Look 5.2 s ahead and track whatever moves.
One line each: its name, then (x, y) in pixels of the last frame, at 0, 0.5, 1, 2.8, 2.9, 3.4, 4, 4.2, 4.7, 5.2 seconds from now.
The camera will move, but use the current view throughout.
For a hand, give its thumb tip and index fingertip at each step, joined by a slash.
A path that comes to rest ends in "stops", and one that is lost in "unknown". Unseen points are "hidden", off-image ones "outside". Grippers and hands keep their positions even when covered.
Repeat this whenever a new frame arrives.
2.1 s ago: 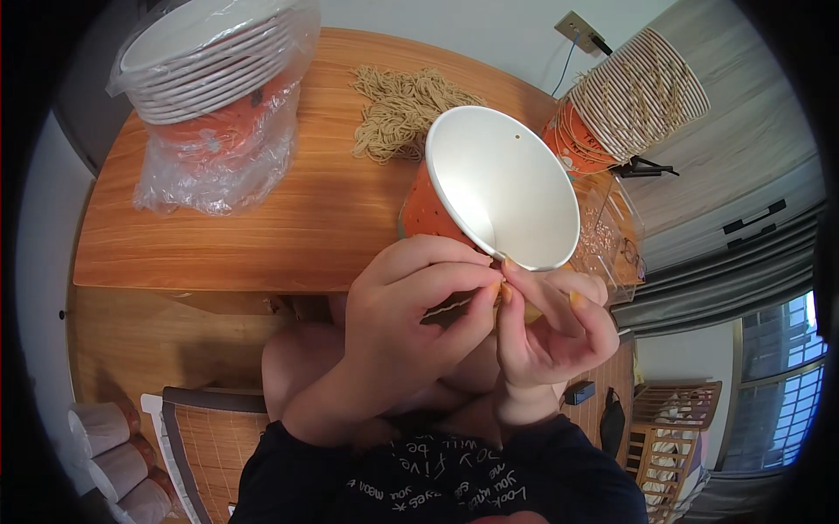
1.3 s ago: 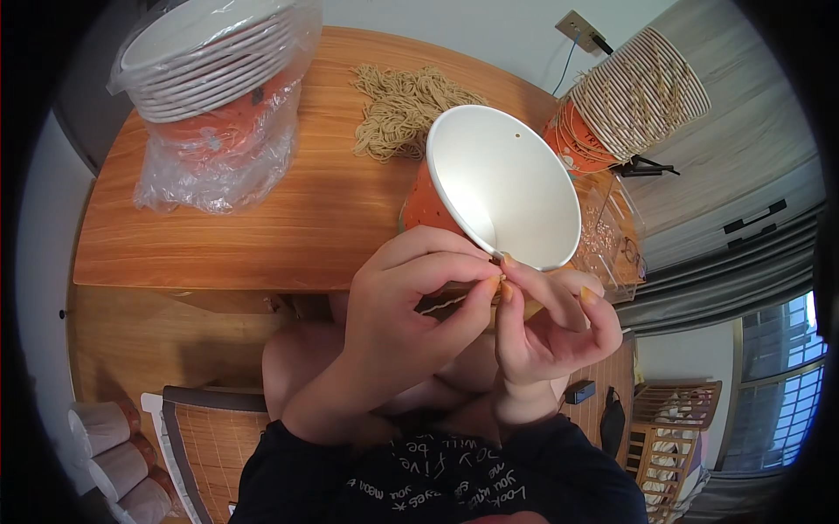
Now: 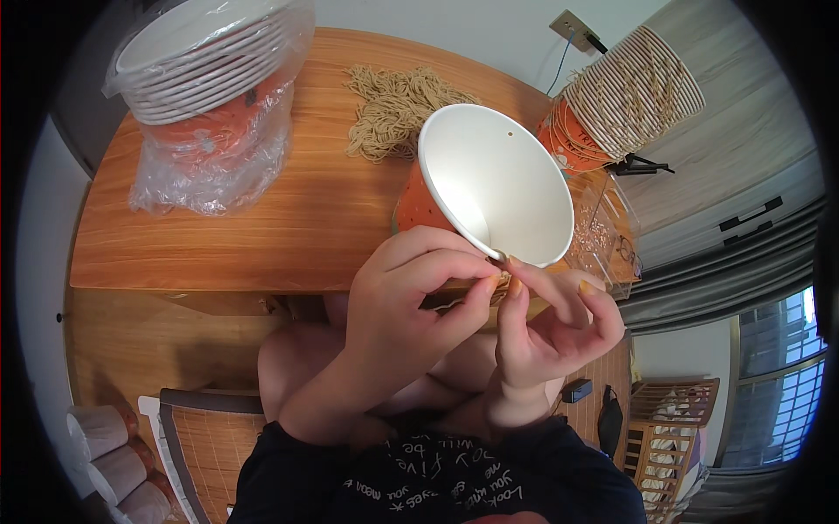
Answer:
orange paper bucket with white interior: (486, 187) (506, 197) stops
piece of tan twine: (502, 278) (515, 279) (513, 279) (511, 294) (505, 298) stops
left hand: (486, 285)/(484, 276) (483, 286)/(489, 274) (497, 285)/(499, 267) (498, 289)/(498, 292) (499, 289)/(498, 295) (503, 288)/(497, 300) (499, 283)/(497, 289) stops
right hand: (511, 284)/(577, 282) (516, 291)/(571, 295) (503, 293)/(556, 287) (501, 316)/(555, 314) (490, 315)/(547, 320) (486, 309)/(544, 324) (489, 307)/(547, 320) (492, 310)/(549, 321) (507, 313)/(559, 308) (498, 308)/(550, 315)

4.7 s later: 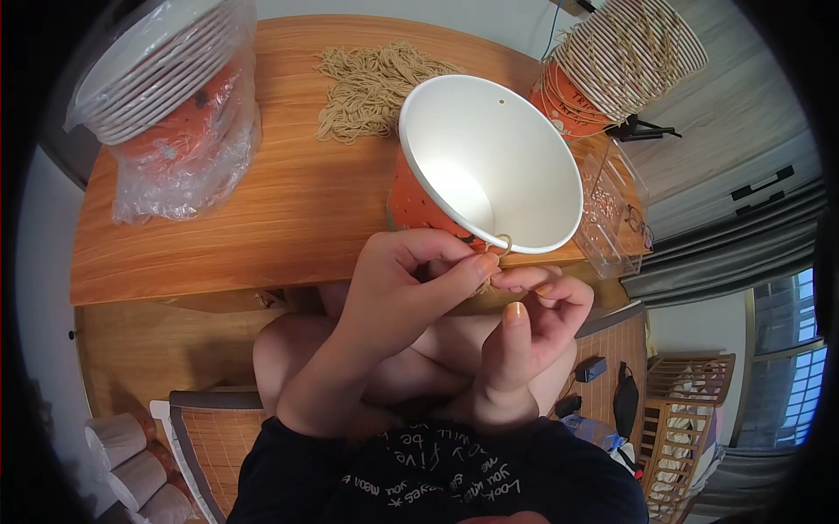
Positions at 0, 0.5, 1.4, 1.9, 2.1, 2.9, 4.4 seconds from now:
right hand: (494, 297)/(555, 290) (486, 292)/(545, 297) (478, 290)/(543, 289) (482, 295)/(551, 297) (484, 296)/(551, 298) (483, 293)/(547, 300) (483, 302)/(542, 312)

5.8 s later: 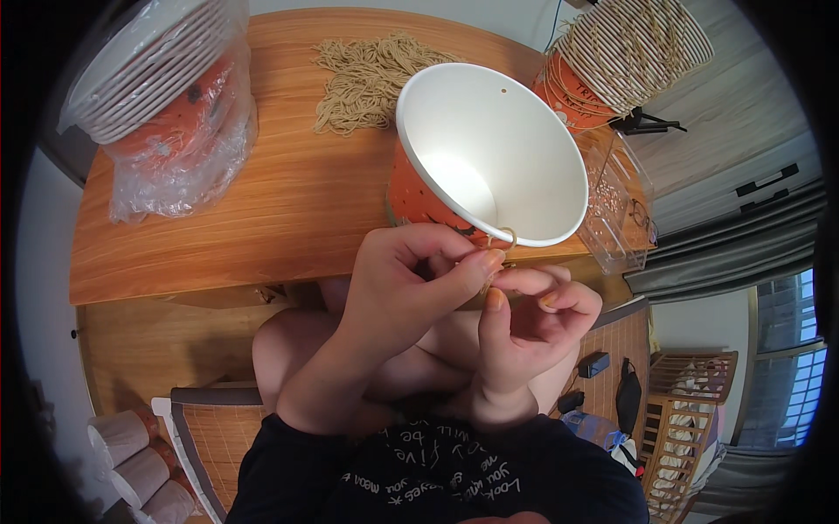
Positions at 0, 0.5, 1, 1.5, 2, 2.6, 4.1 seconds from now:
right hand: (478, 289)/(549, 297) (479, 292)/(551, 297) (484, 295)/(553, 293) (483, 289)/(542, 289) (479, 293)/(524, 314) (489, 292)/(551, 312) (487, 296)/(565, 301)

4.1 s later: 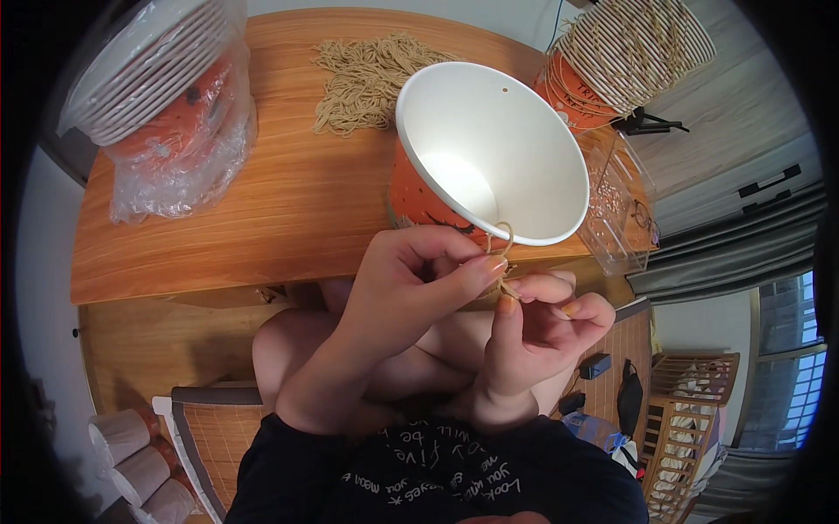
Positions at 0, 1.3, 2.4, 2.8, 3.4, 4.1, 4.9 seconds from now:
orange paper bucket with white interior: (486, 156) (486, 156) (486, 156) (486, 156) (486, 156) (486, 156) (502, 167)
piece of tan twine: (503, 280) (504, 279) (501, 279) (500, 278) (492, 270) (457, 304) (533, 324)
left hand: (489, 265)/(488, 272) (489, 262)/(490, 265) (492, 271)/(493, 274) (493, 268)/(495, 271) (493, 295)/(496, 292) (476, 250)/(492, 254) (507, 267)/(400, 141)
right hand: (486, 298)/(565, 304) (504, 296)/(567, 302) (491, 295)/(556, 293) (487, 295)/(554, 293) (453, 312)/(497, 304) (426, 340)/(465, 362) (523, 385)/(535, 400)

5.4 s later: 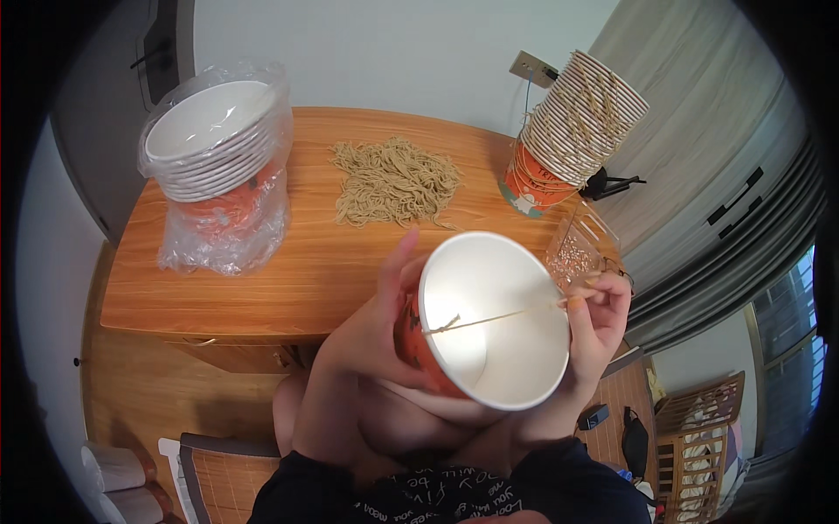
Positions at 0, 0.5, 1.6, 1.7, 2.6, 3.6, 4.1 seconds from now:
orange paper bucket with white interior: (488, 321) (483, 334) (470, 252) stops
piece of tan twine: (505, 316) (512, 290) (542, 261) (533, 279) (534, 274) stops
left hand: (444, 387)/(405, 228) (404, 314)/(414, 227) (515, 360)/(524, 326) (499, 367)/(513, 332) (499, 362)/(490, 369) (497, 372)/(490, 369) (464, 334)/(456, 341)
right hand: (569, 298)/(591, 282) (582, 317)/(592, 297) (567, 341)/(584, 317) (570, 347)/(581, 330) (499, 361)/(527, 327) (510, 350)/(543, 327) (511, 338)/(535, 313)

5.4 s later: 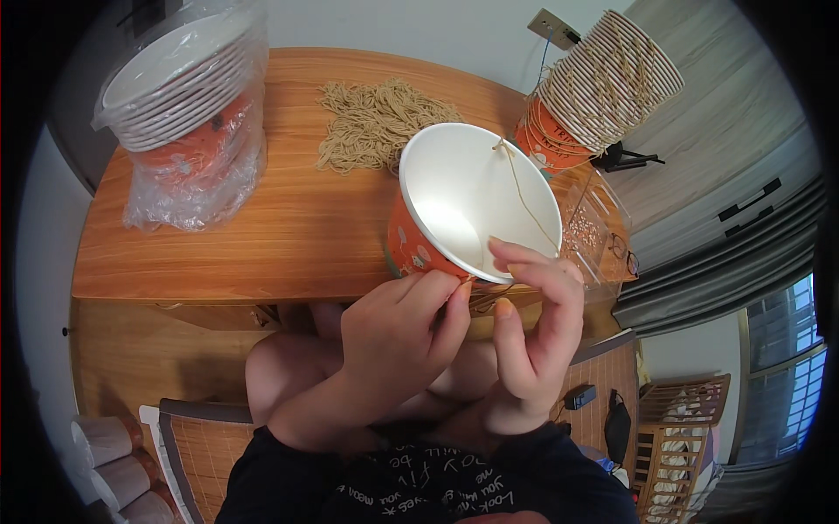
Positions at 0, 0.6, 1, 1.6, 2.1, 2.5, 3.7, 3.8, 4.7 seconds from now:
left hand: (462, 296)/(450, 301) (470, 304)/(459, 299) (469, 295)/(461, 293) (466, 294)/(455, 294) (464, 292)/(451, 295) (449, 295)/(436, 304) (472, 356)/(461, 353) (473, 358)/(462, 354) (462, 336)/(450, 336)
right hand: (501, 302)/(518, 269) (505, 284)/(529, 250) (505, 283)/(525, 251) (502, 295)/(500, 258) (498, 292)/(489, 251) (491, 292)/(491, 262) (487, 330)/(526, 348) (487, 326)/(528, 345) (510, 328)/(555, 308)

